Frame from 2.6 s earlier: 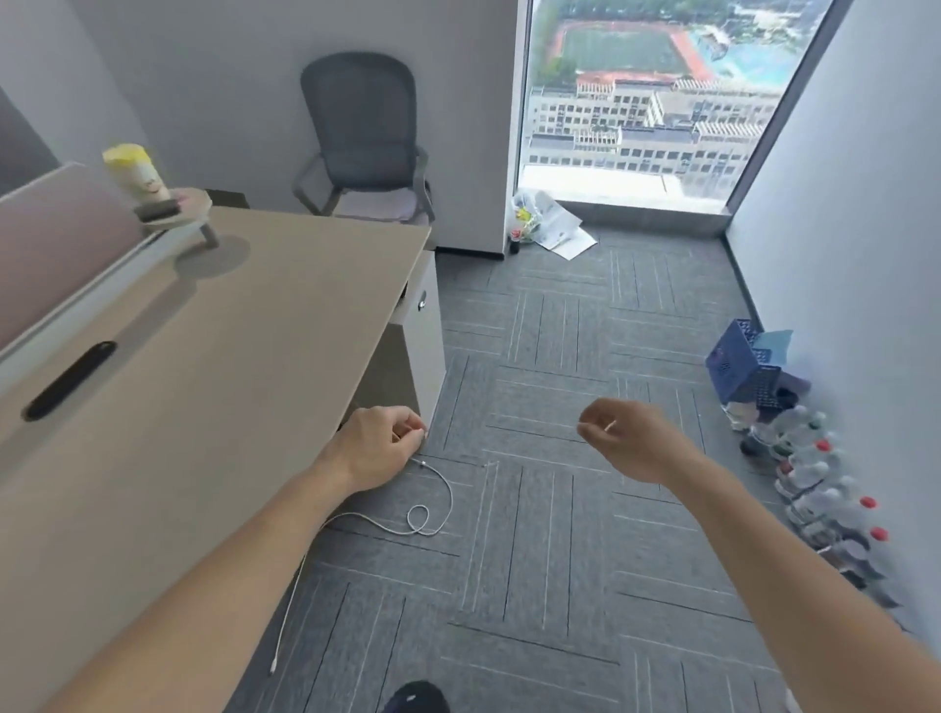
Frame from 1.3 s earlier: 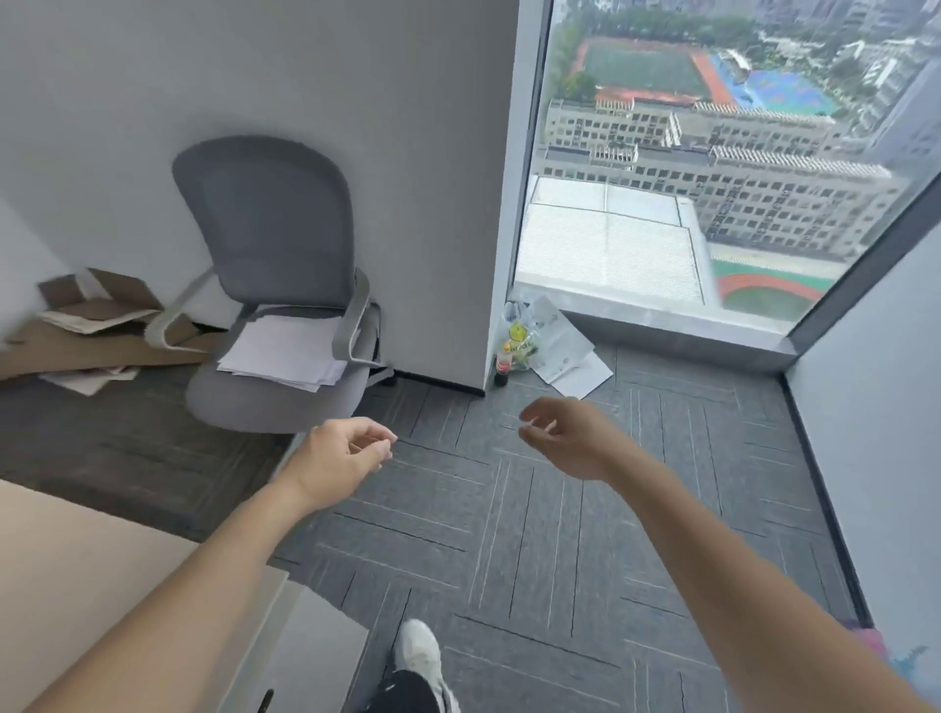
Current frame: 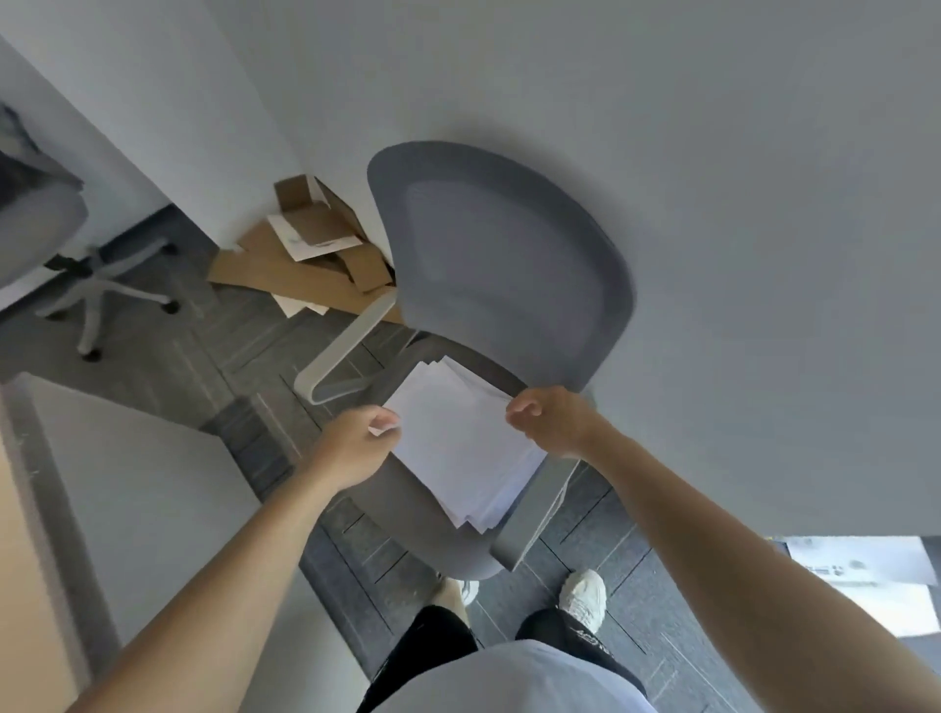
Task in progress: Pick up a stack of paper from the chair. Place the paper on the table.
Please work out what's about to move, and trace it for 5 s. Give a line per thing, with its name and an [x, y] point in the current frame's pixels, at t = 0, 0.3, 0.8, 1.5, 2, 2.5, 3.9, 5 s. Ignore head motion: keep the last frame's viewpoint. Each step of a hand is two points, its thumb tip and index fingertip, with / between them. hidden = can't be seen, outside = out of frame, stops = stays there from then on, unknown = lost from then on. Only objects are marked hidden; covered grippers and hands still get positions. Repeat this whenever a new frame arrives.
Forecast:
stack of white paper: [463, 440] [463, 440] [447, 437] [441, 447] [429, 460] [422, 465] outside hidden
left hand: [399, 427]/[402, 420] [379, 391]/[385, 391] [393, 444]/[394, 453] [411, 455]/[417, 476] [402, 467]/[401, 482] [386, 471]/[387, 474] outside unknown
right hand: [508, 414]/[503, 419] [470, 373]/[471, 378] [465, 390]/[471, 394] [464, 404]/[464, 399] [441, 419]/[448, 419] [428, 431]/[430, 433] outside unknown

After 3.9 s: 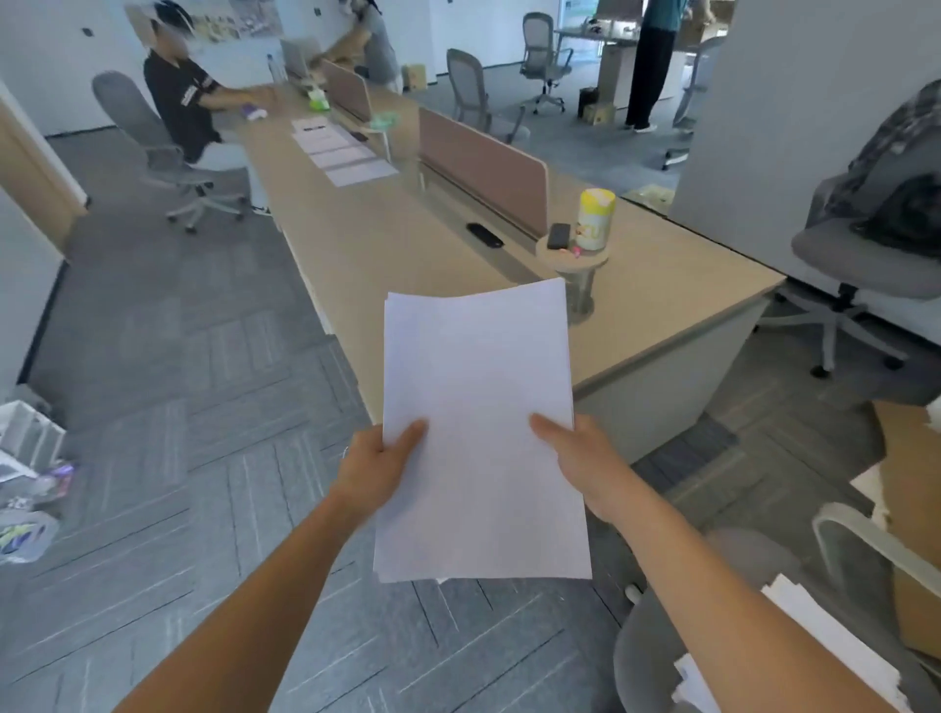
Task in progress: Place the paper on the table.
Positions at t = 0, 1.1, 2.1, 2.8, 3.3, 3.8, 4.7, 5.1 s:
stack of white paper: [479, 434] [195, 268] [217, 181] [297, 146] [319, 130] [320, 144] [317, 139] [344, 153]
left hand: [422, 419]/[423, 446] [151, 262]/[161, 278] [196, 174]/[195, 183] [288, 142]/[270, 144] [317, 132]/[321, 128] [322, 137]/[321, 131] [323, 127]/[323, 131] [354, 126]/[358, 137]
right hand: [531, 414]/[520, 418] [226, 249]/[224, 257] [239, 171]/[240, 175] [316, 145]/[321, 152] [323, 129]/[325, 129] [330, 144]/[337, 148] [327, 134]/[334, 142] [361, 158]/[358, 162]

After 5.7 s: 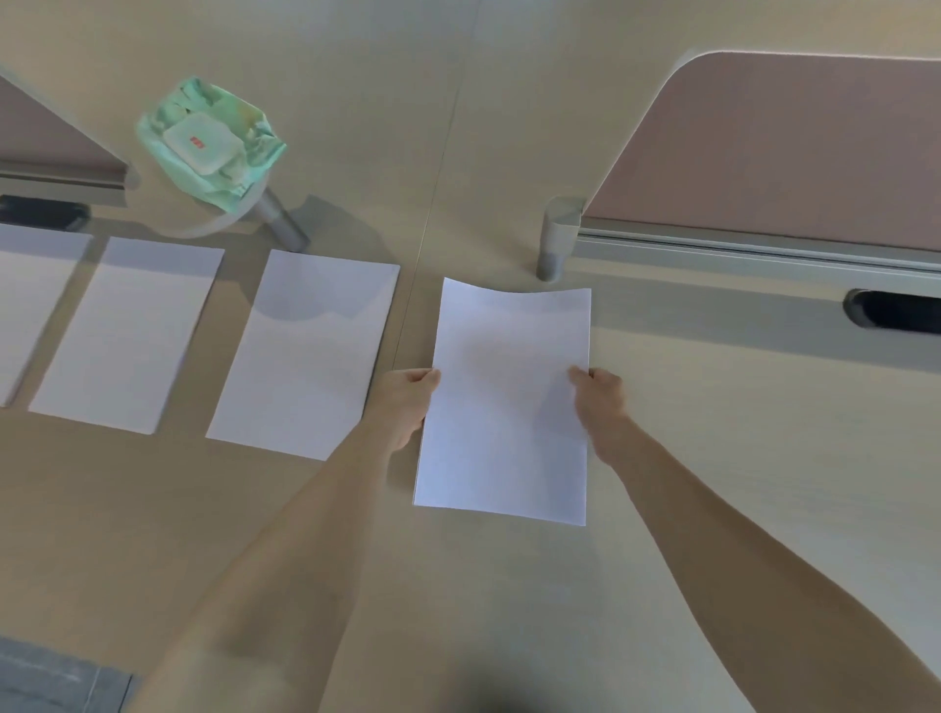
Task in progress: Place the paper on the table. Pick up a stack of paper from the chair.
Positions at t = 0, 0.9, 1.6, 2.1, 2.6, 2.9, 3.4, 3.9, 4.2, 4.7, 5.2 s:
stack of white paper: [507, 400] [498, 382] [497, 383] [488, 388] [488, 388] [488, 388] hidden hidden hidden hidden hidden
left hand: [440, 372]/[445, 377] [417, 345]/[429, 366] [429, 355]/[430, 369] [497, 483]/[490, 495] outside outside unknown
right hand: [573, 370]/[574, 387] [584, 392]/[580, 386] [576, 387]/[567, 393] [671, 490]/[663, 480] outside outside unknown

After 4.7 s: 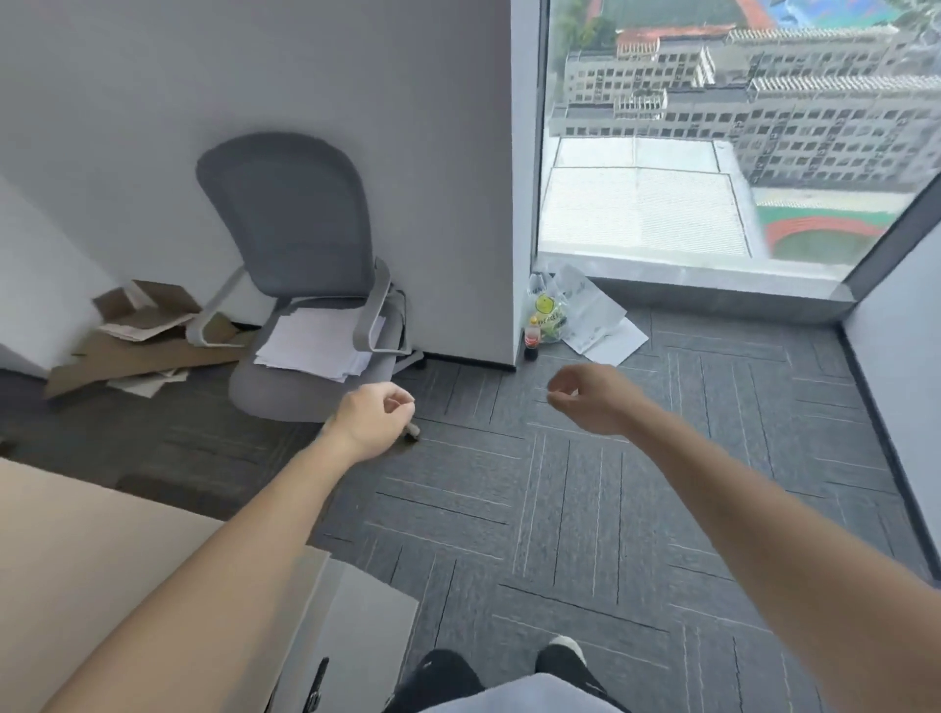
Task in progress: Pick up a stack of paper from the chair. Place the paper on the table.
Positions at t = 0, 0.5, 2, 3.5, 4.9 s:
stack of white paper: [315, 343] [315, 343] [316, 342] [234, 262] [293, 489]
left hand: [410, 403]/[414, 403] [313, 292]/[318, 294] [317, 362]/[316, 371] [209, 269]/[227, 291] [325, 531]/[401, 483]
right hand: [551, 392]/[549, 392] [416, 248]/[415, 252] [327, 322]/[330, 321] [241, 253]/[242, 258] [239, 466]/[235, 487]

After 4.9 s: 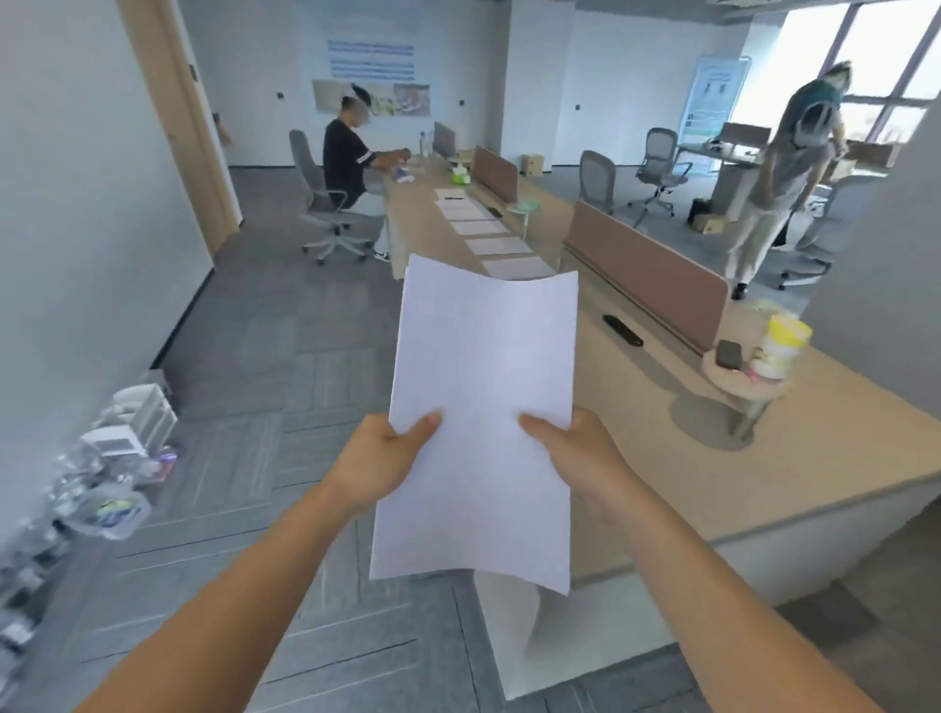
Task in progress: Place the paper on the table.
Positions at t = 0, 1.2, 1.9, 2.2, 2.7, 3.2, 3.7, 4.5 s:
stack of white paper: [479, 423] [389, 248] [477, 219] [508, 216] [525, 210] [521, 217] [516, 222] [533, 261]
left hand: [441, 412]/[419, 457] [374, 254]/[372, 262] [464, 229]/[463, 232] [497, 233]/[497, 236] [522, 239]/[522, 240] [522, 239]/[525, 238] [518, 243]/[520, 239] [546, 265]/[545, 273]
right hand: [518, 415]/[514, 412] [406, 244]/[405, 249] [490, 231]/[491, 234] [519, 234]/[523, 235] [534, 232]/[546, 233] [529, 236]/[540, 246] [525, 246]/[533, 248] [551, 290]/[543, 290]

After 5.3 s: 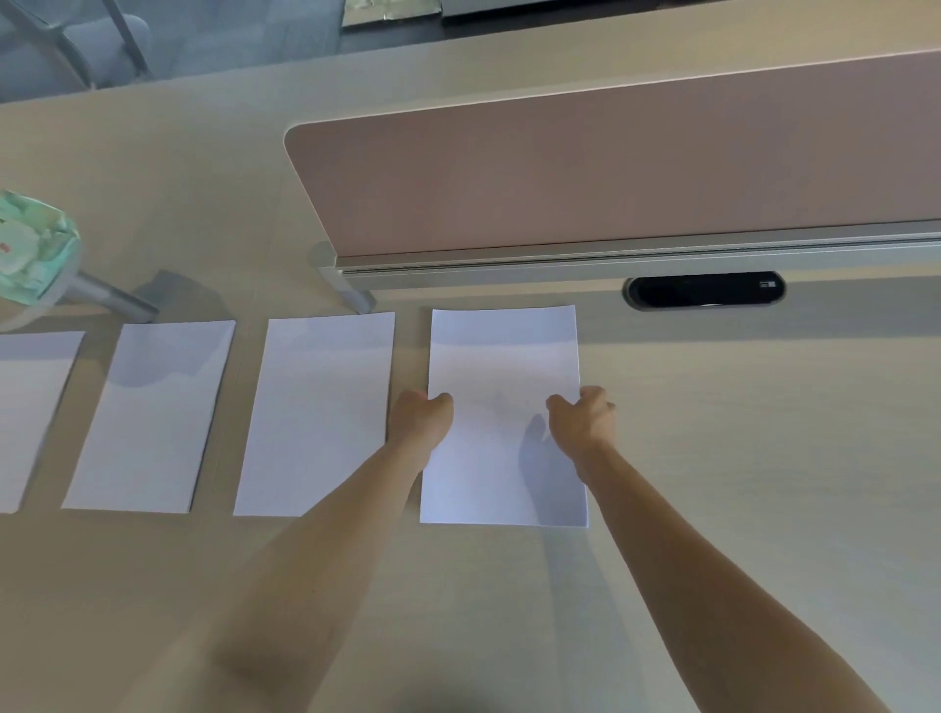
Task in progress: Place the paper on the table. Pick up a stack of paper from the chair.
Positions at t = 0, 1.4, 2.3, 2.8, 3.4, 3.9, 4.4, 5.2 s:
stack of white paper: [504, 413] [449, 546] hidden hidden hidden hidden hidden hidden
left hand: [439, 409]/[431, 409] [584, 712]/outside unknown
right hand: [559, 403]/[570, 404] outside unknown

